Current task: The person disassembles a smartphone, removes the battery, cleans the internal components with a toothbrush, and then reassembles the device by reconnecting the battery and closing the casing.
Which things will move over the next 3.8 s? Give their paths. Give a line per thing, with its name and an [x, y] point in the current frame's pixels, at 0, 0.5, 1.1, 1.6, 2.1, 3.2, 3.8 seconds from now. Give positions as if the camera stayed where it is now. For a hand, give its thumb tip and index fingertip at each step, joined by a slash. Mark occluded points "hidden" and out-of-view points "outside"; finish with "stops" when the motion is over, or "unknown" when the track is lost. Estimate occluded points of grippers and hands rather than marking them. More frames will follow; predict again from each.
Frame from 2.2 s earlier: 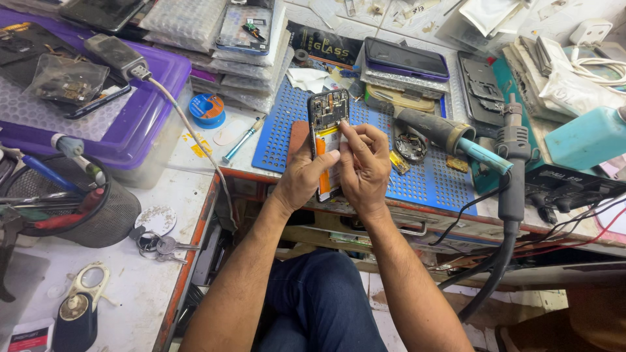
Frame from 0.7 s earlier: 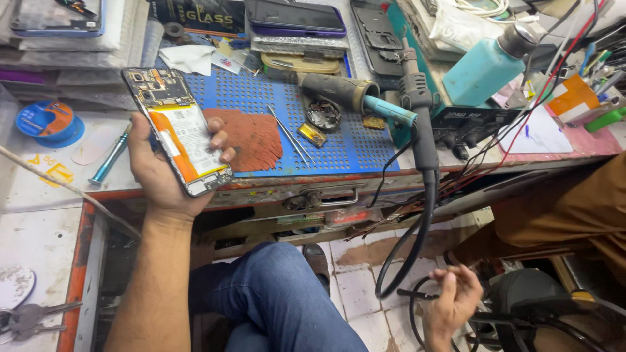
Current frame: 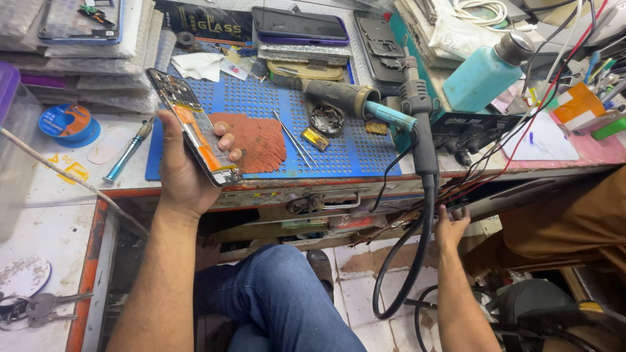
black smartphone with exposed battery: [194, 127] [211, 120] [217, 119] [217, 117] [208, 112] [201, 111] [206, 116]
red charging cable: [509, 162] [450, 208] [459, 228] [398, 275] outside [256, 233] [247, 239]
left hand: [154, 119]/[204, 115] [211, 129]/[209, 94] [221, 135]/[209, 97] [226, 135]/[224, 117] [208, 122]/[207, 105] [219, 129]/[195, 98] [217, 132]/[204, 97]
right hand: [442, 200]/[454, 198] [380, 282]/[376, 281] [354, 330]/[353, 326] unknown

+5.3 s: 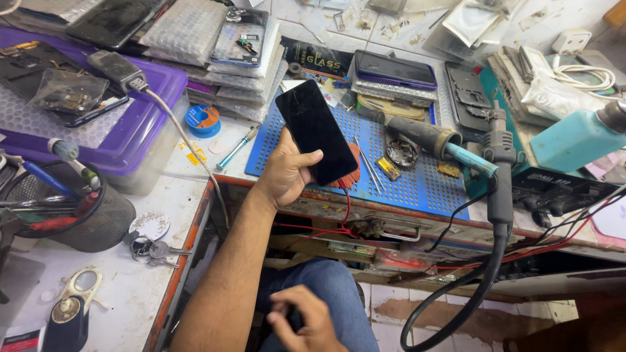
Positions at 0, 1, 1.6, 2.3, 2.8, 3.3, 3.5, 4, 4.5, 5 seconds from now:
left hand: [318, 155]/[308, 115] [318, 157]/[306, 118] [316, 158]/[304, 117] [290, 130]/[309, 116] [258, 121]/[310, 112] [257, 122]/[308, 111] [258, 121]/[307, 110] [259, 122]/[305, 110] [261, 122]/[308, 111] [272, 123]/[324, 117]
right hand: [279, 313]/[279, 290] [268, 338]/[253, 323] [268, 337]/[254, 323] [267, 339]/[253, 323] [266, 341]/[253, 324] outside/[253, 326] stops

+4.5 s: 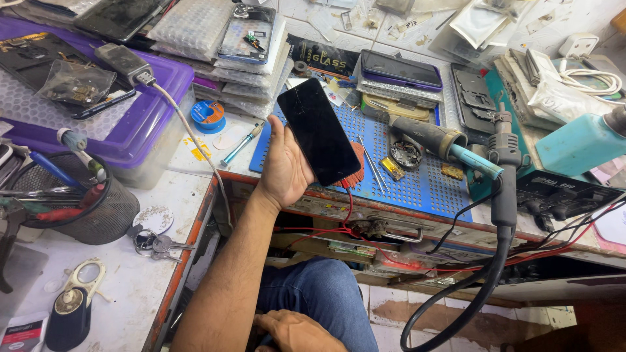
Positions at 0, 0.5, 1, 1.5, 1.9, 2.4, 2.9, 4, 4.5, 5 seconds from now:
black smartphone with exposed battery: [319, 132] [322, 135] [322, 135] [323, 135] [322, 136] [321, 135] [320, 136] [320, 139] [303, 188] [321, 196]
red charging cable: [345, 228] [342, 230] [341, 230] [341, 230] [341, 230] [340, 230] [340, 230] [338, 238] [346, 271] [352, 264]
left hand: [269, 116]/[317, 107] [281, 117]/[334, 113] [280, 117]/[333, 112] [280, 117]/[333, 112] [278, 118]/[329, 110] [278, 118]/[328, 110] [278, 117]/[331, 111] [300, 131]/[314, 118] [247, 171]/[318, 144] [265, 174]/[346, 145]
right hand: outside/[256, 320] outside/[256, 322] outside/[257, 324] outside/[256, 321] outside/[256, 321] outside/[256, 323] outside/[257, 324] [341, 192]/[354, 173] [328, 250]/[333, 241] [340, 260]/[366, 249]

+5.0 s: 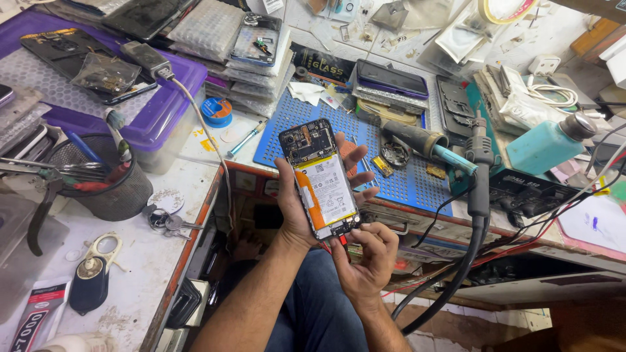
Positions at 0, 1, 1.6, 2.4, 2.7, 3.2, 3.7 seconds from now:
black smartphone with exposed battery: [319, 179] [319, 177] [332, 178] [344, 171] [342, 172] [305, 207] [326, 234]
red charging cable: [344, 244] [345, 244] [339, 274] [344, 268] [344, 270] [321, 287] [334, 321]
left hand: [270, 158]/[341, 136] [267, 158]/[342, 129] [317, 166]/[339, 154] [341, 187]/[333, 152] [340, 187]/[330, 152] [266, 188]/[327, 160] [301, 210]/[350, 202]
right hand: [334, 242]/[357, 231] [336, 246]/[356, 237] [347, 237]/[352, 228] [360, 230]/[354, 229] [358, 231]/[352, 231] [332, 266]/[342, 249] [342, 217]/[343, 204]

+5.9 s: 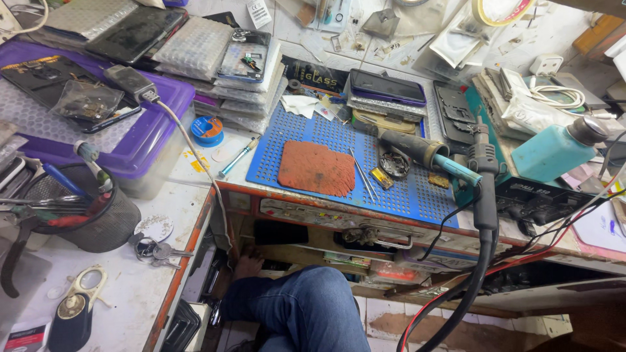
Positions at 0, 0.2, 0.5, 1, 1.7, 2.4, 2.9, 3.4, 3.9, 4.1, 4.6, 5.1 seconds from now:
black smartphone with exposed battery: hidden hidden hidden [339, 316] [327, 308] [329, 267] [344, 180] [323, 154] [315, 152] [314, 153] [318, 156] [319, 159]
red charging cable: [416, 319] [416, 319] [416, 316] [510, 270] outside outside [342, 275] [329, 249] [319, 253] [315, 252] stops
left hand: [265, 266]/[269, 255] [263, 267]/[270, 255] [265, 267]/[268, 254] [297, 273]/[335, 254] [289, 275]/[348, 247] [316, 239]/[338, 225] [332, 186]/[340, 165] [318, 165]/[324, 153] [311, 165]/[315, 153] [311, 165]/[315, 154] [314, 169]/[317, 157] [315, 172]/[318, 160]
right hand: [452, 350]/[453, 337] outside/[454, 340] outside/[455, 344] [376, 310]/[374, 295] [337, 294]/[338, 263] [345, 280]/[348, 240] [354, 225]/[349, 214] [337, 220]/[342, 205] [329, 206]/[340, 199] [330, 204]/[340, 199] [331, 208]/[340, 205] [330, 211]/[339, 207]

